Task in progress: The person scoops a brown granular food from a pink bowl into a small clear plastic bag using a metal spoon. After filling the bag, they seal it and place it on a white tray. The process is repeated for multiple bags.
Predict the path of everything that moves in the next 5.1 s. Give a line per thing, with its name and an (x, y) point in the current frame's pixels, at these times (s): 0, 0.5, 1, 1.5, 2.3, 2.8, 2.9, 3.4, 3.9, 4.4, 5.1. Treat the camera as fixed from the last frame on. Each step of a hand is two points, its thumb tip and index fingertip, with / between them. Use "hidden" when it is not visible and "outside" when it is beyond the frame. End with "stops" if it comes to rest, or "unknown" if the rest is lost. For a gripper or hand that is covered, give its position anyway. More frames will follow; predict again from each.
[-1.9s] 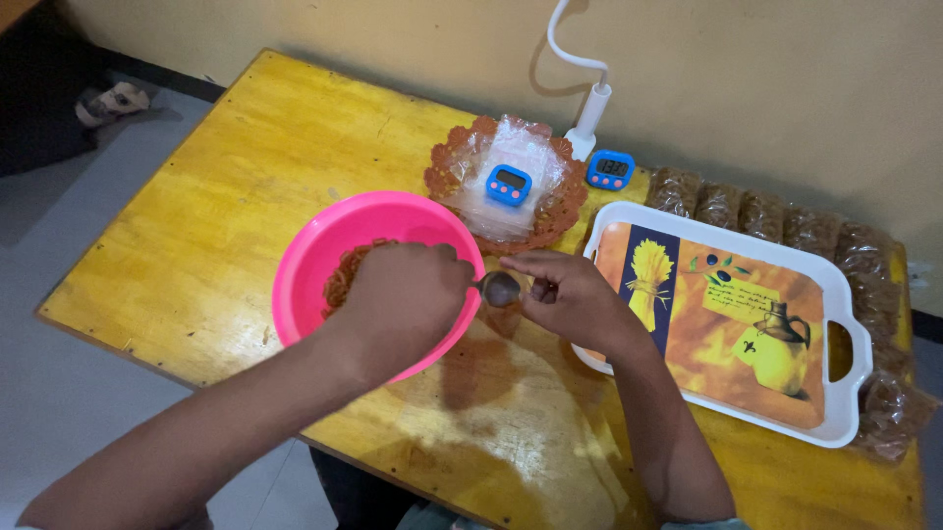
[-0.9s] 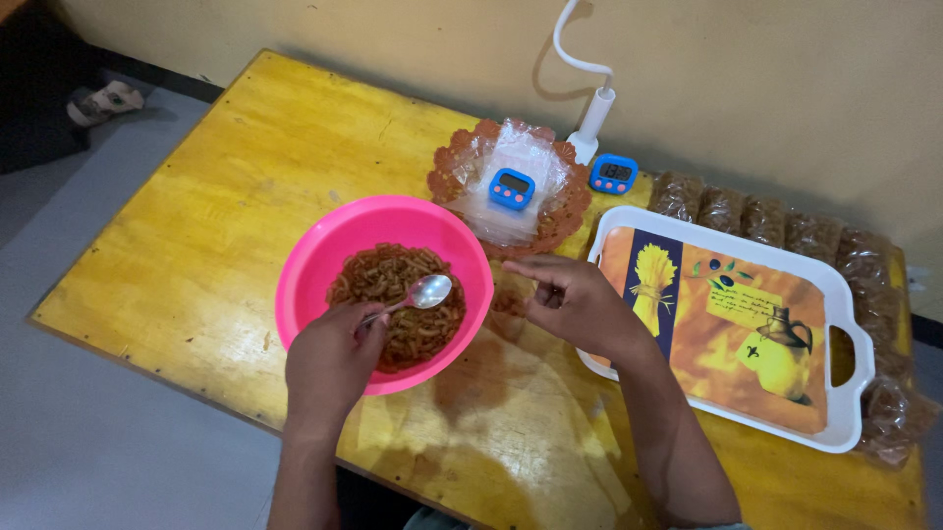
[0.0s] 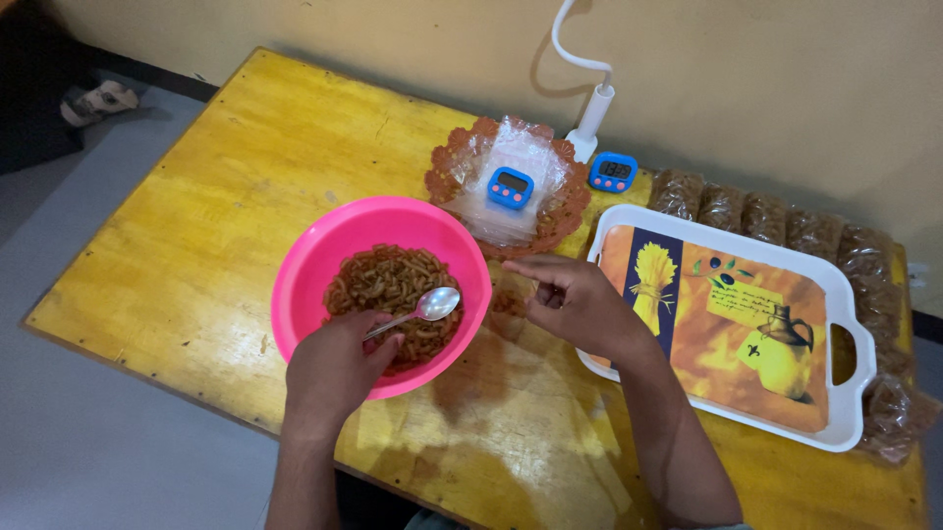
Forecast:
metal spoon: (404, 318) (405, 313) (339, 324) (360, 318) (388, 309) (393, 300) (392, 306) (434, 300) (474, 285) (361, 310) (335, 322)
left hand: (399, 342)/(386, 321) (394, 342)/(383, 316) (312, 343)/(331, 331) (342, 334)/(345, 338) (379, 318)/(386, 308) (367, 317)/(375, 301) (368, 319)/(376, 301) (406, 309)/(423, 293) (429, 311)/(438, 296) (333, 339)/(342, 311) (310, 340)/(317, 339)

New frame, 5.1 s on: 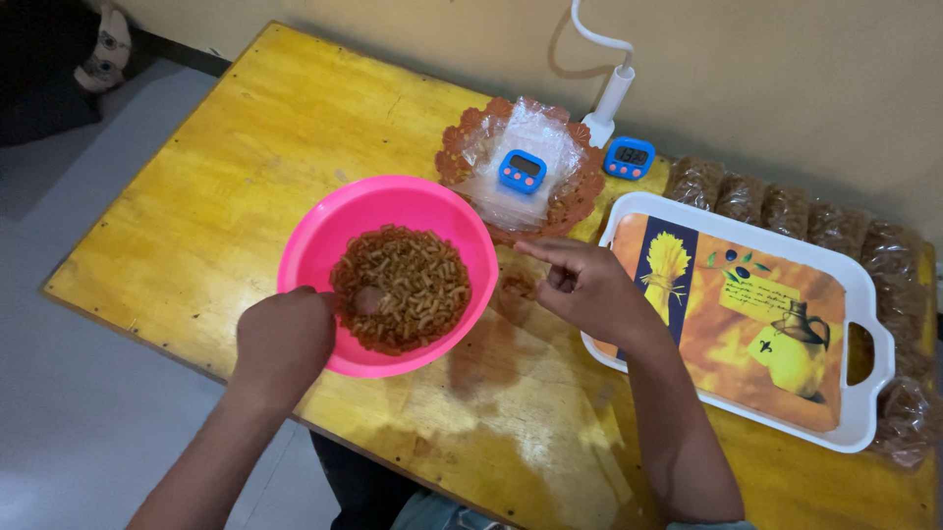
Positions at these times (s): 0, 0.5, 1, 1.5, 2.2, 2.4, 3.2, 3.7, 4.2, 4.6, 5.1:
metal spoon: (345, 300) (383, 293) (391, 285) (409, 279) (476, 257) (456, 253) (382, 286) (389, 291) stops
small clear plastic bag of brown food: (519, 286) (517, 283) (519, 283) (519, 283) (519, 291) (518, 286) (523, 273) (597, 284) (702, 297) (697, 292) (713, 282)
left hand: (320, 317)/(327, 317) (378, 294)/(380, 291) (373, 293)/(376, 283) (385, 289)/(389, 276) (446, 284)/(456, 267) (422, 290)/(440, 259) (371, 309)/(370, 275) (618, 330)/(617, 289) (702, 296)/(707, 284) (700, 286)/(699, 273) (709, 279)/(707, 267)
right hand: (543, 288)/(520, 240) (543, 289)/(519, 242) (542, 288)/(523, 239) (543, 286)/(521, 241) (545, 283)/(523, 238) (546, 285)/(524, 238) (545, 277)/(535, 229) (624, 295)/(617, 243) (742, 274)/(772, 218) (721, 287)/(729, 246) (721, 269)/(720, 261)

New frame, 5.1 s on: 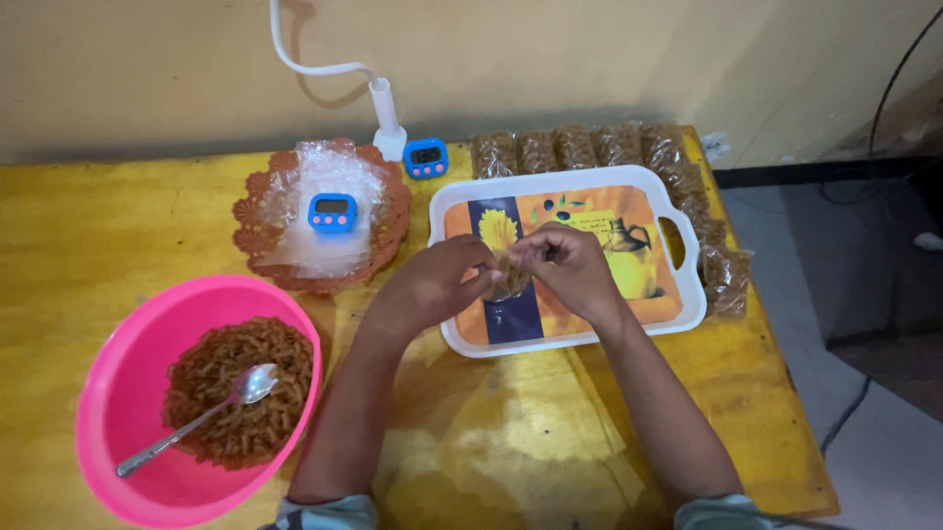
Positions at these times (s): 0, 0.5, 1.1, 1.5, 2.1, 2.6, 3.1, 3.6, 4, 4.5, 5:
small clear plastic bag of brown food: (507, 275) (499, 271) (490, 268) (489, 274) (479, 278) (480, 277) (475, 280) (480, 278) (480, 279) (481, 286) (480, 288)
left hand: (495, 279)/(492, 266) (484, 264)/(476, 258) (478, 250)/(484, 236) (486, 276)/(487, 255) (475, 269)/(484, 257) (468, 265)/(471, 257) (453, 270)/(459, 258) (464, 266)/(463, 259) (465, 269)/(466, 257) (469, 284)/(474, 271) (470, 280)/(468, 275)
right hand: (515, 256)/(512, 249) (514, 254)/(519, 248) (517, 253)/(518, 235) (503, 271)/(499, 253) (498, 268)/(491, 255) (500, 286)/(491, 251) (498, 273)/(494, 265) (506, 262)/(502, 257) (502, 270)/(501, 258) (496, 284)/(490, 277) (497, 282)/(493, 277)

